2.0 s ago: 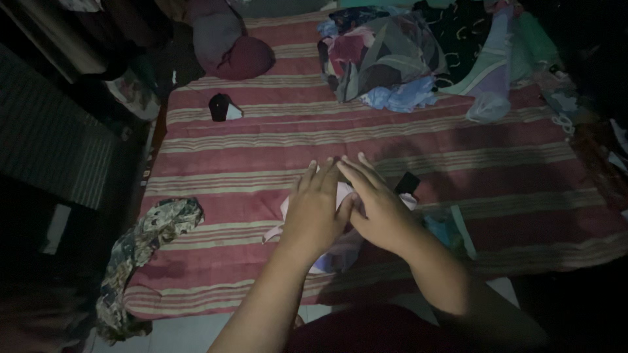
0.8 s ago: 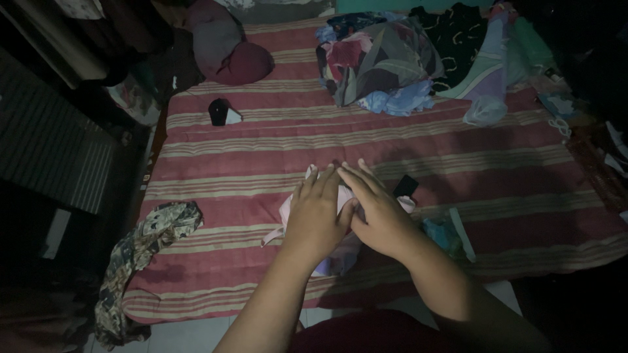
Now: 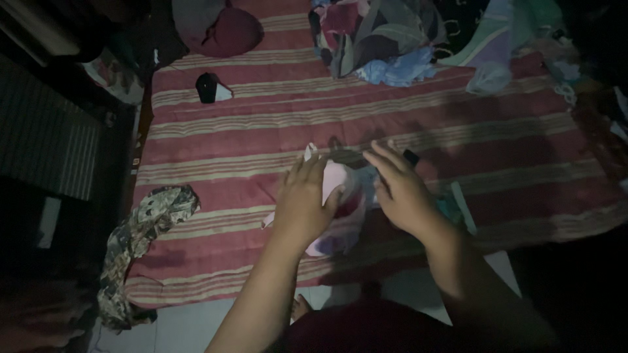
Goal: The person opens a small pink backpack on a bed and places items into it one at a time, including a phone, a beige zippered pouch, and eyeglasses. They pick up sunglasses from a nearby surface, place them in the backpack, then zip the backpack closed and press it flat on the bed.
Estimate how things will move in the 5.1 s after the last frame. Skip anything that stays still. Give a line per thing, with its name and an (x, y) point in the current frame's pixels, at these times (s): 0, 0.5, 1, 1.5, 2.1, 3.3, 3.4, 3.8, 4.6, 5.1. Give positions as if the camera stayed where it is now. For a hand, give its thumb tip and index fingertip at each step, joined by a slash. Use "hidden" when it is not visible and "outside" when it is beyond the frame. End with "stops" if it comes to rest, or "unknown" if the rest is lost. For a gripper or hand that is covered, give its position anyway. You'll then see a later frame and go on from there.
small pink backpack: (329, 204) (329, 204) (329, 204) (318, 209) (324, 211) (314, 215) (312, 213) (308, 198) (303, 180) (308, 185)
pink wet wipes pack: (367, 182) (367, 182) (367, 182) (367, 182) (367, 182) (367, 182) (367, 182) (367, 182) (348, 200) (360, 187)
left hand: (338, 192)/(323, 157) (347, 211)/(340, 189) (343, 223)/(337, 203) (338, 219)/(339, 194) (320, 181)/(321, 168) (302, 224)/(311, 216) (300, 223)/(310, 213) (328, 238)/(322, 231) (324, 226)/(321, 216) (312, 212)/(308, 201)
right hand: (377, 182)/(366, 152) (375, 205)/(367, 185) (350, 223)/(346, 207) (346, 232)/(346, 230) (342, 270)/(342, 269) (345, 222)/(339, 214) (343, 222)/(338, 216) (341, 208)/(341, 203) (355, 221)/(358, 211) (368, 194)/(371, 192)

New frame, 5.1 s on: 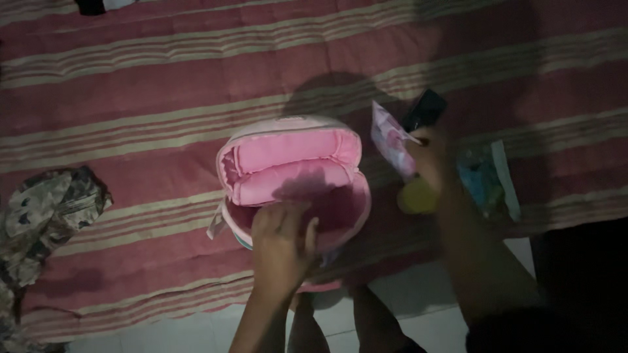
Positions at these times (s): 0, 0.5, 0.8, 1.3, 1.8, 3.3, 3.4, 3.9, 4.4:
small pink backpack: (294, 186) (294, 186) (294, 186) (325, 198) (317, 200) (331, 230) stops
pink wet wipes pack: (394, 140) (417, 166) (412, 203) (339, 226) (330, 230) hidden hidden hidden hidden
yellow lidded container: (418, 196) (418, 196) (418, 196) (418, 196) (418, 196) (403, 204) (403, 202) (418, 198) (445, 205)
left hand: (314, 221)/(306, 202) (342, 216)/(310, 170) (340, 236)/(304, 179) (297, 234)/(299, 208) (287, 228)/(291, 222) (402, 211)/(399, 201) (400, 209)/(398, 199) (400, 208)/(397, 197) (424, 219)/(427, 201)
right hand: (404, 142)/(408, 139) (471, 181)/(478, 166) (479, 210)/(482, 195) (374, 216)/(370, 209) (360, 223)/(360, 221) (405, 201)/(405, 190) (405, 200)/(405, 188) (434, 197)/(433, 183) (467, 209)/(469, 187)

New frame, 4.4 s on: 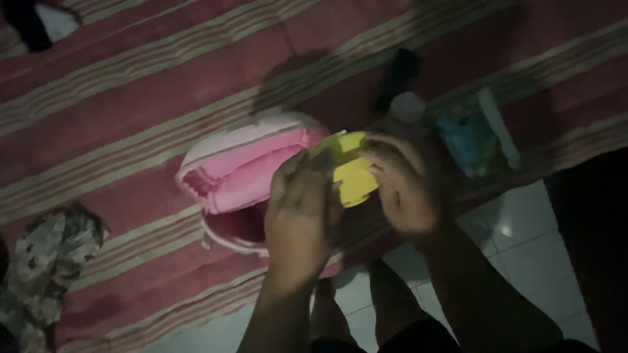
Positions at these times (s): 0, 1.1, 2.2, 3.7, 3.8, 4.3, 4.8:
yellow lidded container: (347, 169) hidden (286, 139) stops
pink-lidded drink bottle: (406, 110) (406, 110) (334, 87) (313, 162) (295, 171) (282, 188) (288, 190)
left hand: (332, 187)/(328, 169) (321, 188)/(322, 177) (331, 100)/(327, 87) (313, 206)/(289, 148) (297, 212)/(269, 157) (274, 207)/(272, 173) (283, 183)/(280, 167)
right hand: (374, 168)/(367, 146) (339, 177)/(338, 173) (334, 92)/(333, 91) (313, 210)/(325, 150) (297, 217)/(306, 161) (279, 207)/(279, 174) (289, 189)/(283, 172)

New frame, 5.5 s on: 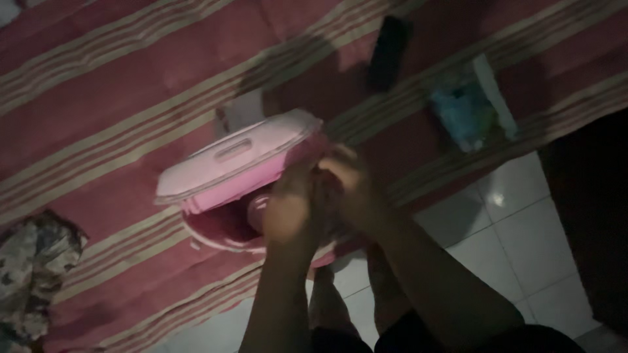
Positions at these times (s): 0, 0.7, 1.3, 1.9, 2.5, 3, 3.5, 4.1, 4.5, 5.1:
black smartphone: (389, 53) (389, 53) outside outside (293, 24) (104, 202) (105, 268) (207, 253) (221, 248) (179, 155)
left hand: (320, 178)/(318, 159) (354, 46)/(345, 37) (347, 20)/(331, 12) (354, 54)/(339, 47) (346, 150)/(329, 127) (265, 191)/(259, 186) (225, 229)/(213, 219) (239, 235)/(243, 227) (238, 230)/(241, 225) (356, 167)/(345, 155)
right hand: (319, 180)/(318, 170) (357, 47)/(355, 31) (346, 23)/(356, 2) (373, 41)/(373, 32) (377, 120)/(374, 105) (320, 185)/(316, 163) (281, 215)/(274, 194) (289, 218)/(280, 205) (285, 225)/(277, 205) (379, 143)/(377, 122)

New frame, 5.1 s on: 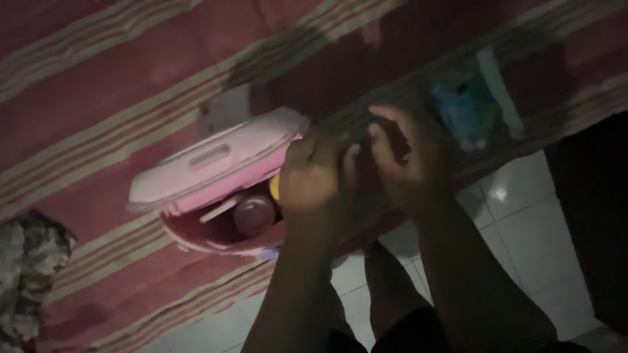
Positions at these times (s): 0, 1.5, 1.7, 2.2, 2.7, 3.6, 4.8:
small pink backpack: (226, 184) (226, 184) (226, 184) (226, 184) (226, 184) (277, 122) outside
clear zip pouch with blue contents: (475, 102) (356, 58) (359, 62) (354, 84) (316, 99) (283, 146) (257, 158)
left hand: (352, 154)/(342, 143) (355, 74)/(320, 62) (360, 81)/(320, 68) (360, 126)/(321, 114) (282, 160)/(248, 133) (284, 197)/(288, 176) (281, 180)/(267, 159)
right hand: (374, 133)/(374, 113) (365, 68)/(382, 49) (373, 62)/(388, 52) (379, 81)/(387, 75) (351, 104)/(354, 74) (316, 139)/(321, 130) (303, 162)/(291, 121)

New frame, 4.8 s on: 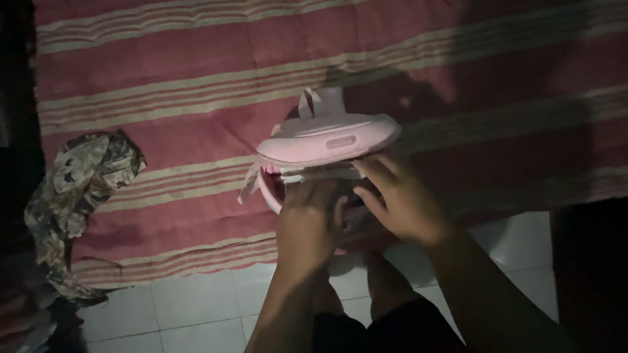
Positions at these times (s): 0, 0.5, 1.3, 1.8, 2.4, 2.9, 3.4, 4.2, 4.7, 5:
clear zip pouch with blue contents: (322, 180) (413, 191) (413, 191) (413, 191) hidden hidden hidden hidden hidden hidden
left hand: (341, 203)/(334, 184) (390, 188)/(376, 158) outside outside outside outside outside outside outside outside
right hand: (358, 192)/(355, 159) (422, 184)/(428, 138) outside/(266, 329) outside outside outside outside outside outside outside

